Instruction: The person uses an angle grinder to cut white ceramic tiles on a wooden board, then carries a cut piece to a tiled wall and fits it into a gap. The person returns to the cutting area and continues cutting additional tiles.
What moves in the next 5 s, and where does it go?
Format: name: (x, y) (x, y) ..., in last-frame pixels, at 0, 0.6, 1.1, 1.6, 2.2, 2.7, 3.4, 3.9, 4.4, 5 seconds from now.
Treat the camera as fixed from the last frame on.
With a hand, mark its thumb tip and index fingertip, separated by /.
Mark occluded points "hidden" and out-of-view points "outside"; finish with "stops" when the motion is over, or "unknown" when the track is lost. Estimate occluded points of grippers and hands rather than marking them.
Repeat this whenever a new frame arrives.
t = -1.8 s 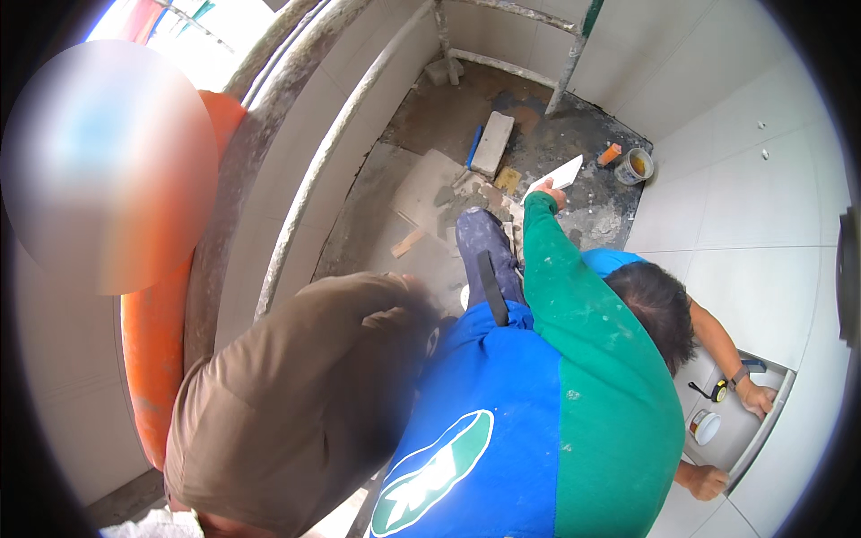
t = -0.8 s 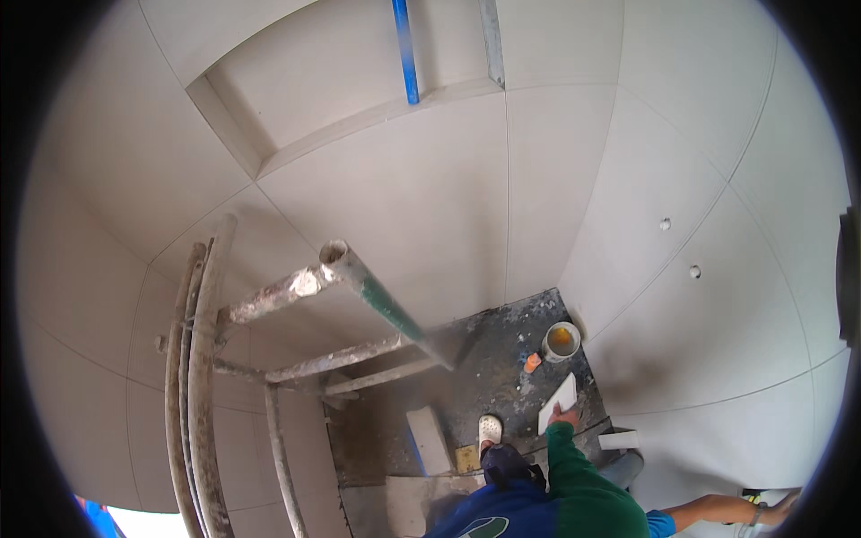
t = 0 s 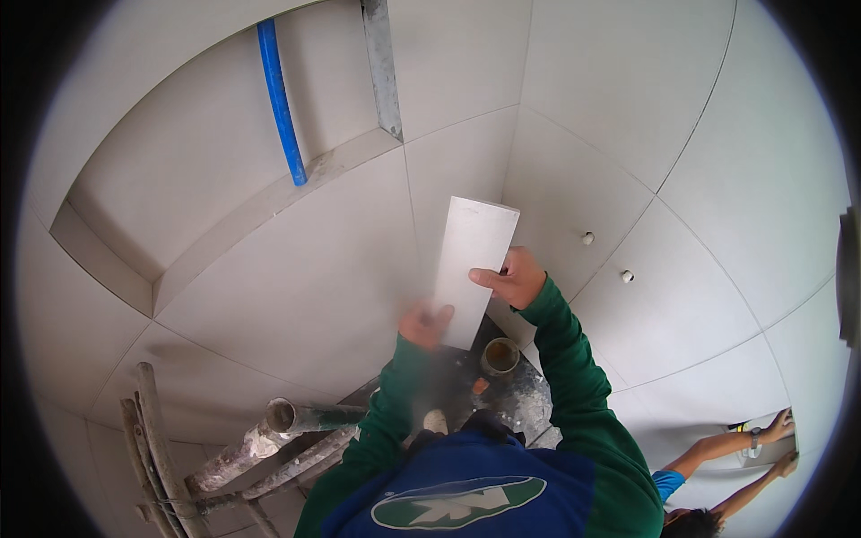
white rectangular tile piece: (471, 269) (465, 230) (509, 226) (476, 221) (408, 76) (388, 57) (373, 57) (372, 53) stops
left hand: (445, 308)/(443, 301) (476, 248)/(488, 245) (482, 279)/(476, 275) (464, 211)/(466, 216) (429, 80)/(372, 61) (412, 71)/(357, 44) (396, 62)/(347, 43) (398, 60)/(346, 46) (394, 57)/(342, 42) (389, 55)/(349, 37)
right hand: (473, 276)/(476, 275) (552, 291)/(545, 266) (552, 186)/(570, 191) (516, 161)/(498, 156) (415, 166)/(422, 167) (395, 134)/(406, 140) (379, 121)/(394, 127) (378, 123)/(391, 128) (374, 117)/(386, 124) (367, 117)/(378, 122)

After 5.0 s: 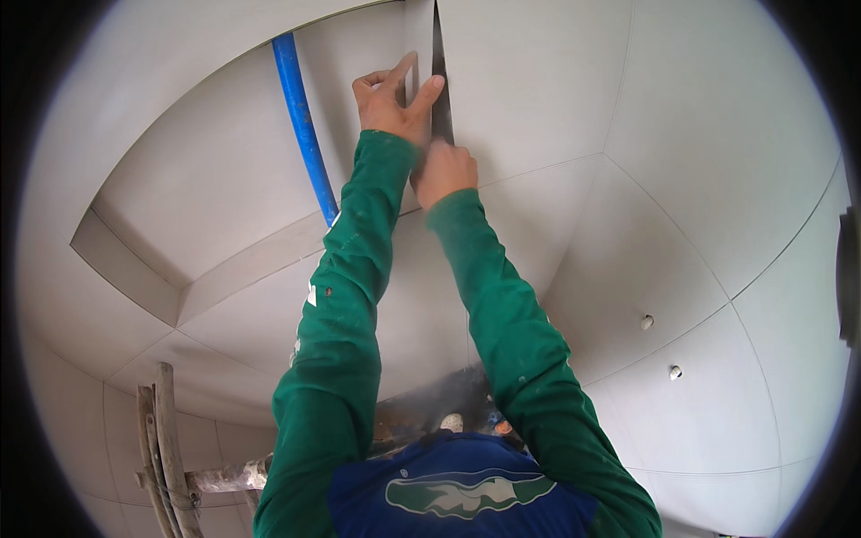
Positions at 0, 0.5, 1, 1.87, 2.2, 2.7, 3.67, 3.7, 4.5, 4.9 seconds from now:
white rectangular tile piece: (422, 73) (425, 77) (431, 84) (439, 93) (433, 89) (432, 87) (432, 88) (433, 89) (430, 89) (429, 82)
left hand: (444, 86)/(399, 56) (445, 101)/(411, 70) (439, 112)/(418, 81) (458, 145)/(414, 117) (450, 146)/(414, 119) (440, 142)/(411, 125) (401, 145)/(392, 132) (400, 147)/(392, 134) (415, 176)/(407, 151) (416, 175)/(416, 155)
right hand: (417, 158)/(429, 164) (425, 161)/(433, 160) (426, 147)/(449, 161) (442, 175)/(452, 171) (439, 173)/(444, 168) (436, 169)/(442, 172) (429, 165)/(445, 168) (430, 165)/(446, 168) (418, 159)/(439, 153) (420, 157)/(438, 157)

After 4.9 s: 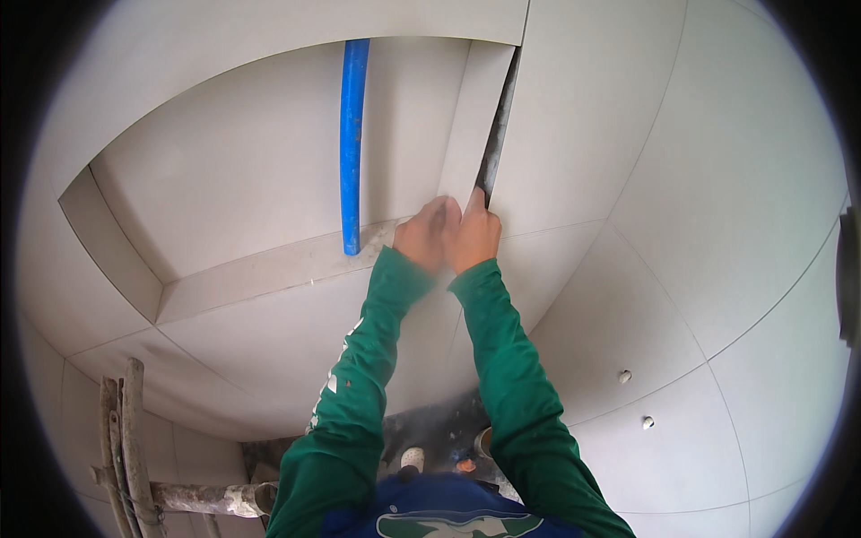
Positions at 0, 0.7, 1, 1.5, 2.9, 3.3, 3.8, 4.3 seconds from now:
white rectangular tile piece: (472, 129) (484, 133) (487, 131) (486, 135) (490, 139) (494, 141) (510, 139) (516, 132)
left hand: (442, 218)/(444, 198) (463, 241)/(443, 188) (466, 240)/(441, 180) (469, 245)/(441, 184) (476, 246)/(448, 173) (473, 263)/(452, 184) (473, 232)/(457, 175) (530, 186)/(474, 119)
right hand: (450, 201)/(466, 204) (457, 202)/(472, 211) (456, 202)/(471, 207) (455, 191)/(470, 183) (468, 191)/(481, 198) (471, 206)/(484, 216) (488, 202)/(502, 208) (490, 212)/(504, 209)

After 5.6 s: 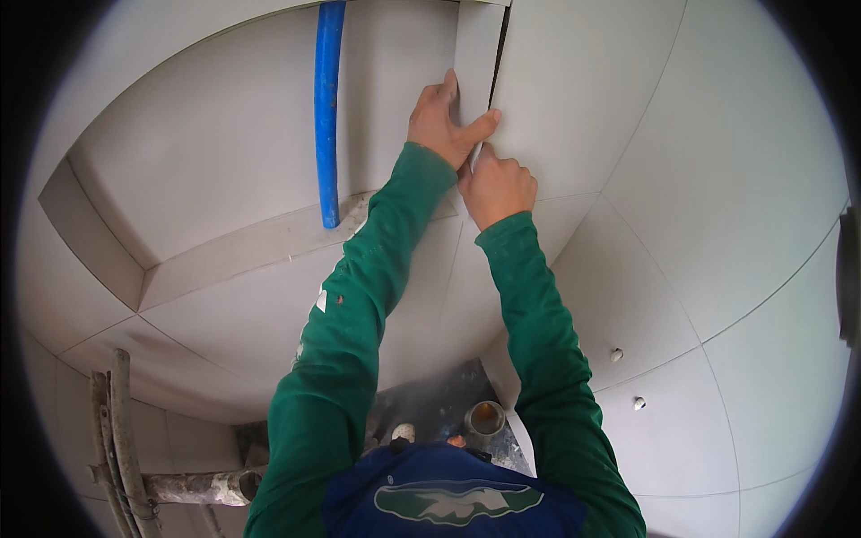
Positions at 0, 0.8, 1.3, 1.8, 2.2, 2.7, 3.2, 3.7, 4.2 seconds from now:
white rectangular tile piece: (474, 83) (469, 99) (474, 90) (489, 84) (515, 100) (543, 243) (585, 376) (569, 417) (523, 406)
left hand: (496, 118)/(444, 77) (501, 117)/(441, 73) (497, 121)/(445, 78) (508, 121)/(457, 80) (528, 151)/(474, 93) (525, 311)/(501, 214) (542, 415)/(561, 344) (548, 432)/(576, 407) (527, 351)/(536, 376)
right hand: (461, 165)/(481, 168) (461, 175)/(481, 191) (458, 175)/(479, 190) (466, 175)/(485, 192) (481, 202)/(496, 211) (582, 269)/(565, 246) (646, 334)/(616, 312) (634, 366)/(618, 341) (576, 446)/(571, 433)

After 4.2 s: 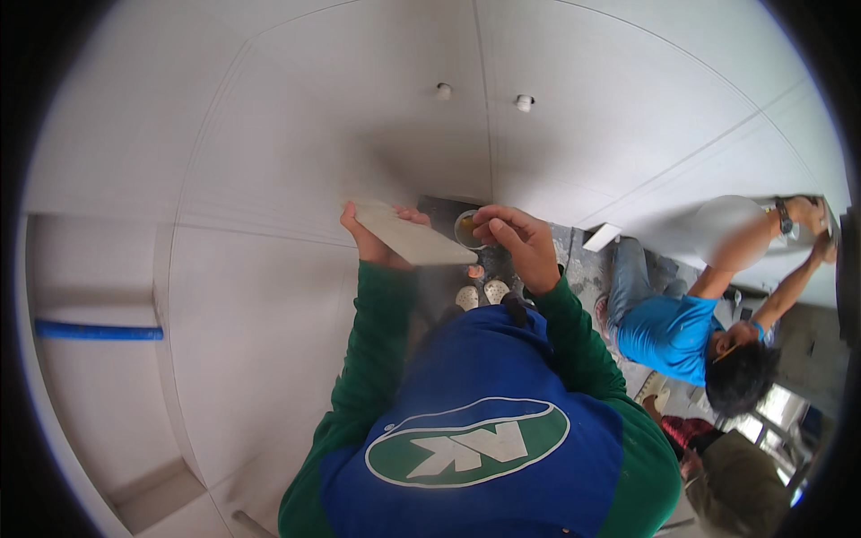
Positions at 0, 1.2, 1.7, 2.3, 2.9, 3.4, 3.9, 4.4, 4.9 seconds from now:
white rectangular tile piece: (410, 237) (430, 203) (434, 206) (449, 220) (420, 209) (198, 168) (97, 198) (99, 205) (95, 210)
left hand: (349, 201)/(390, 201) (413, 167)/(427, 191) (414, 172)/(437, 186) (436, 196)/(452, 223) (418, 203)/(400, 208) (216, 224)/(137, 228) (122, 224)/(79, 227) (114, 209)/(91, 216) (103, 210)/(89, 213)
right hand: (492, 220)/(478, 211) (490, 258)/(494, 236) (494, 259)/(495, 239) (521, 255)/(512, 243) (490, 252)/(490, 247) (293, 246)/(286, 233) (175, 250)/(186, 233) (174, 245)/(180, 231) (169, 238)/(180, 223)

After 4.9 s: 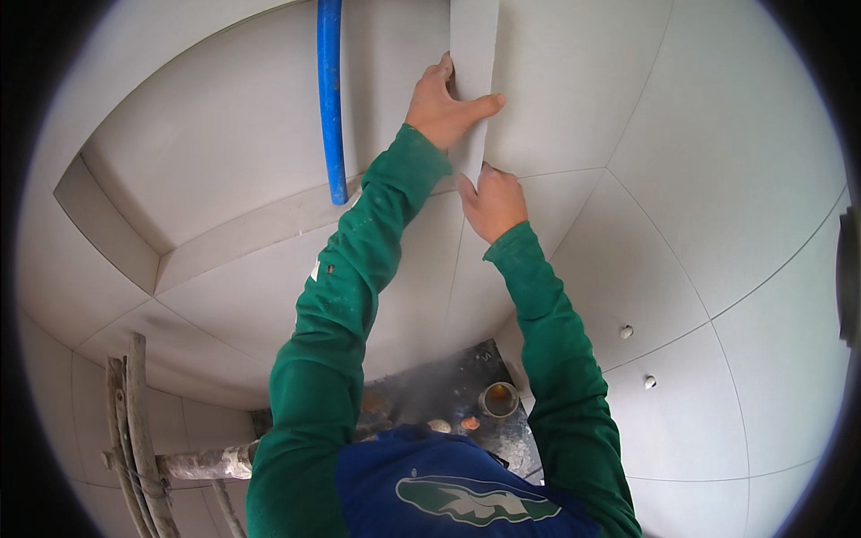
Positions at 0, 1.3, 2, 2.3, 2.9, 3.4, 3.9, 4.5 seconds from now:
white rectangular tile piece: (474, 75) (482, 85) (499, 87) (499, 82) (523, 115) (545, 370) (534, 473) outside
left hand: (499, 100)/(460, 62) (502, 93)/(460, 50) (522, 120)/(465, 65) (519, 120)/(462, 61) (528, 179)/(486, 90) (534, 418)/(558, 368) (503, 502)/(552, 488) outside
right hand: (460, 180)/(474, 186) (457, 176)/(492, 189) (464, 181)/(488, 194) (463, 176)/(491, 192) (462, 219)/(470, 224) (501, 400)/(512, 388) (503, 488)/(516, 471) outside

